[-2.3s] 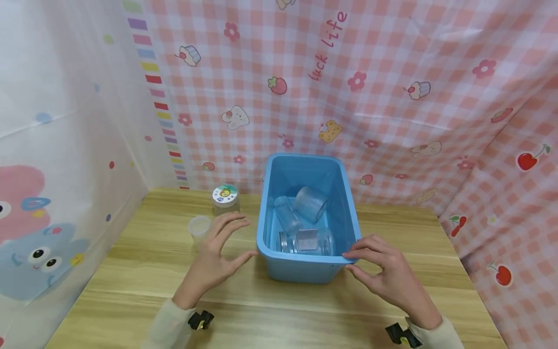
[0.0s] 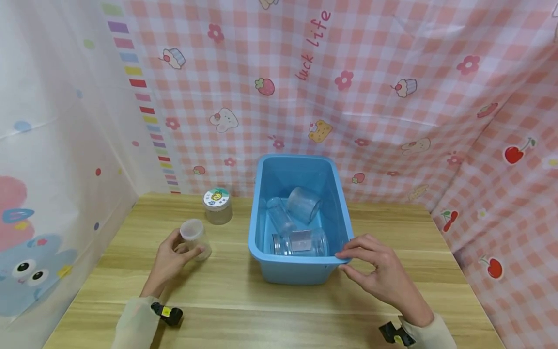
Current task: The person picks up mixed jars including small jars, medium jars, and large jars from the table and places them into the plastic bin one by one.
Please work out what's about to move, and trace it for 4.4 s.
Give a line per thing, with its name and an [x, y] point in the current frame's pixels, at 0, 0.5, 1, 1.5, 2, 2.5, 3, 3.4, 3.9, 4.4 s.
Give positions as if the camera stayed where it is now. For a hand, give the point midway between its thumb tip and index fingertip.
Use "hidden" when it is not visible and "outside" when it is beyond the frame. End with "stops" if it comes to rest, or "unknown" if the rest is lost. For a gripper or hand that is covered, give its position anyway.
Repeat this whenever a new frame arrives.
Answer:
clear plastic jar with frosted white lid: [196, 238] [199, 234] [202, 223] [208, 210] [215, 198] [228, 189] [246, 180] [265, 177] [283, 178] [292, 217]
left hand: [201, 234] [204, 228] [207, 220] [213, 211] [219, 201] [232, 193] [249, 183] [265, 181] [281, 184] [284, 184]

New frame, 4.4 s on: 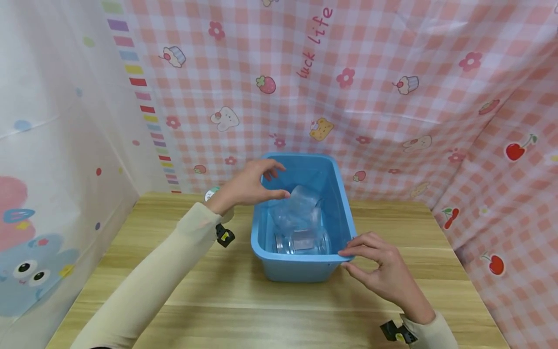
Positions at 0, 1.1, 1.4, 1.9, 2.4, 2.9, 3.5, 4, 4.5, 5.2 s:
left hand: [286, 183] [256, 175] [248, 173] [236, 177] [224, 184] [220, 194] [219, 203] [218, 202] [216, 198] [214, 195]

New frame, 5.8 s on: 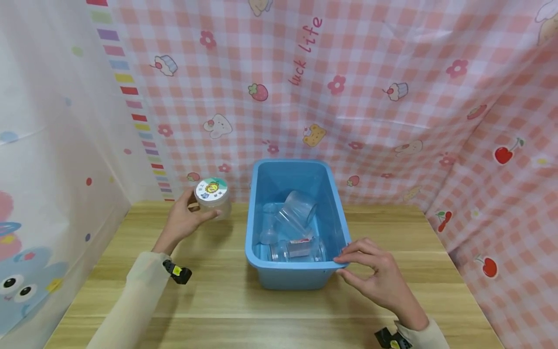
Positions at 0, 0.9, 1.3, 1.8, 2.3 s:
clear jar with cartoon sticker lid: [214, 198] [222, 188] [231, 186] [246, 185] [267, 192]
left hand: [214, 198] [222, 189] [231, 187] [244, 186] [265, 195]

